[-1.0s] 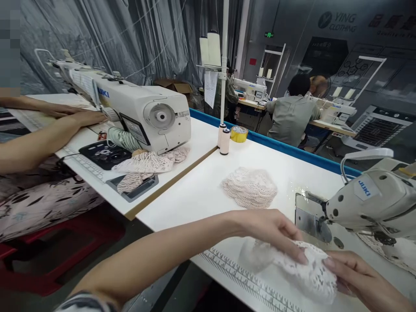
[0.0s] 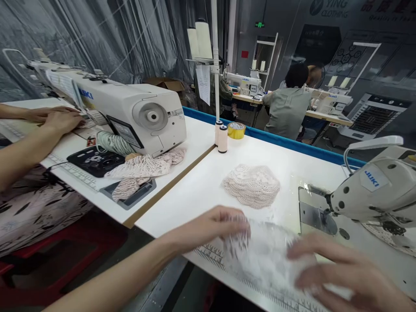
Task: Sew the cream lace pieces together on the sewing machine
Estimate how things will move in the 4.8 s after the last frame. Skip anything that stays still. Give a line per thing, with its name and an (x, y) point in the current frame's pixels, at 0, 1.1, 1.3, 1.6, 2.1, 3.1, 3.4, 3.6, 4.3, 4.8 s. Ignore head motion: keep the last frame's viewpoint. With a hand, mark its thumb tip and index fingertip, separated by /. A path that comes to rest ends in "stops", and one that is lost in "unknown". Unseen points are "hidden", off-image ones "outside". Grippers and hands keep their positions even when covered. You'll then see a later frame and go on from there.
cream lace piece: (266, 258) (258, 178) (257, 179) (257, 180) (257, 182) (250, 177) stops
cream lace piece: hidden hidden hidden hidden hidden outside outside outside outside (409, 230)
left hand: (251, 227)/(250, 239) (246, 163)/(250, 156) (245, 163)/(248, 156) (245, 165)/(250, 160) (242, 162)/(246, 159) (279, 292)/(300, 252) (283, 297)/(302, 253) (283, 299)/(304, 256) (293, 277)/(315, 241) (325, 235)/(328, 226)
right hand: (307, 288)/(297, 295) (285, 176)/(277, 170) (285, 189)/(275, 185) (287, 200)/(270, 193) (290, 205)/(276, 193) (377, 293)/(362, 266) (371, 301)/(359, 265) (361, 294)/(355, 262) (371, 282)/(358, 254) (390, 221)/(388, 223)

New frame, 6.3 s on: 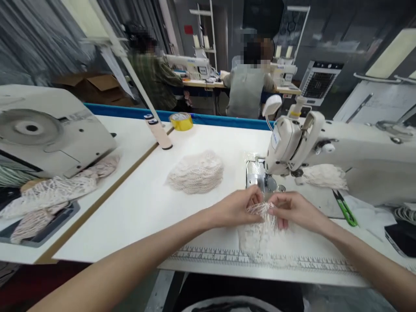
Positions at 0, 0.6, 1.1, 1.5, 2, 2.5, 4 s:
cream lace piece: (261, 230) (276, 204) (277, 204) (275, 210) (283, 215) (278, 205) (278, 196)
left hand: (265, 224)/(262, 208) (260, 200)/(259, 205) (263, 202)/(264, 208) (263, 205)/(276, 199) (270, 216)/(268, 221) (266, 209)/(268, 210) (271, 204)/(273, 193)
right hand: (265, 214)/(268, 216) (278, 204)/(271, 198) (278, 206)/(272, 205) (279, 223)/(276, 227) (280, 209)/(278, 218) (272, 197)/(266, 195) (282, 197)/(276, 189)

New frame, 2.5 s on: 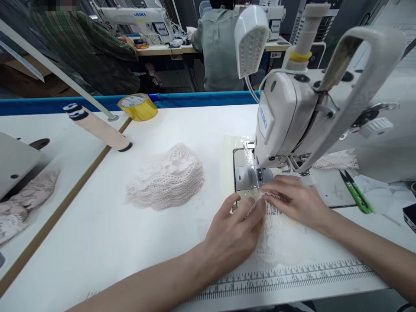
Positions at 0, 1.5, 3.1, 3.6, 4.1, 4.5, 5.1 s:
cream lace piece: (276, 230) (269, 209) hidden hidden (274, 209) (272, 186) (269, 190)
left hand: (260, 216)/(263, 215) (266, 205)/(267, 189) unknown
right hand: (267, 196)/(259, 192) (279, 190)/(270, 181) unknown

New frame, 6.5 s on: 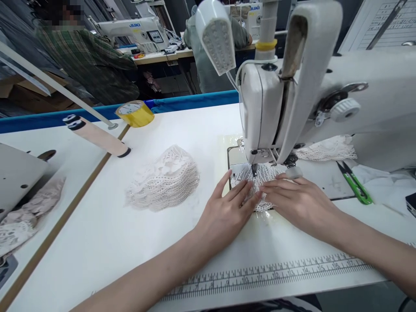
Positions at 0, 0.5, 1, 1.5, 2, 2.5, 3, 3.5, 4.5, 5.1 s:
cream lace piece: (261, 186) (260, 184) (258, 181) (256, 177) (256, 177) (255, 180) (256, 178) stops
left hand: (254, 206)/(263, 194) (252, 194)/(261, 184) (253, 201)/(261, 192) (253, 194)/(258, 184) (253, 197)/(258, 187) (251, 191)/(255, 180) (253, 194)/(257, 182) (253, 192)/(257, 181) stops
right hand: (273, 197)/(265, 199) (275, 187)/(263, 189) (274, 189)/(264, 192) (276, 180)/(263, 180) (266, 190)/(261, 180) (266, 188)/(261, 173) (272, 187)/(261, 181) (267, 187)/(260, 180) stops

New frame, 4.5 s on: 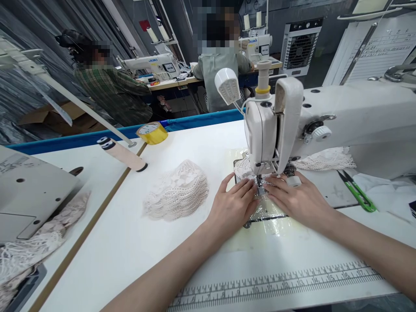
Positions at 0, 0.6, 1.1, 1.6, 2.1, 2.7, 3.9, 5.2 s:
cream lace piece: (260, 187) (260, 186) (265, 200) (267, 200) (268, 206) (267, 205) (264, 195) (263, 196)
left hand: (258, 199)/(261, 188) (258, 199)/(261, 189) (256, 200)/(255, 193) (261, 201)/(264, 194) (263, 206)/(266, 195) (265, 208)/(266, 196) (262, 216)/(267, 204) (256, 211)/(265, 198)
right hand: (270, 193)/(264, 184) (270, 193)/(265, 187) (278, 193)/(266, 189) (273, 201)/(267, 196) (271, 199)/(269, 193) (270, 199)/(270, 189) (272, 214)/(266, 202) (275, 205)/(266, 206)

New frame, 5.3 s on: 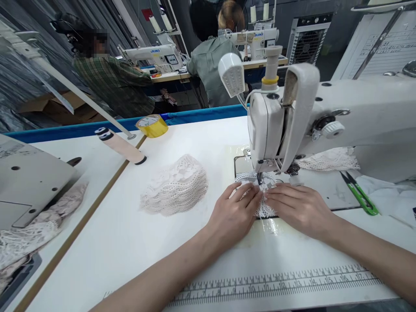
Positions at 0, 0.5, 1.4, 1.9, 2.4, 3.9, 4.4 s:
cream lace piece: (263, 192) (260, 192) (260, 185) (259, 182) (258, 182) (259, 229) (263, 239)
left hand: (254, 208)/(264, 195) (252, 202)/(262, 191) (260, 209)/(262, 196) (260, 203)/(260, 189) (259, 195)/(258, 178) (251, 204)/(252, 208) (253, 208)/(254, 212)
right hand: (275, 203)/(265, 203) (274, 199)/(264, 199) (271, 203)/(266, 199) (268, 197)/(265, 191) (270, 195)/(264, 186) (272, 210)/(275, 209) (270, 211)/(265, 204)

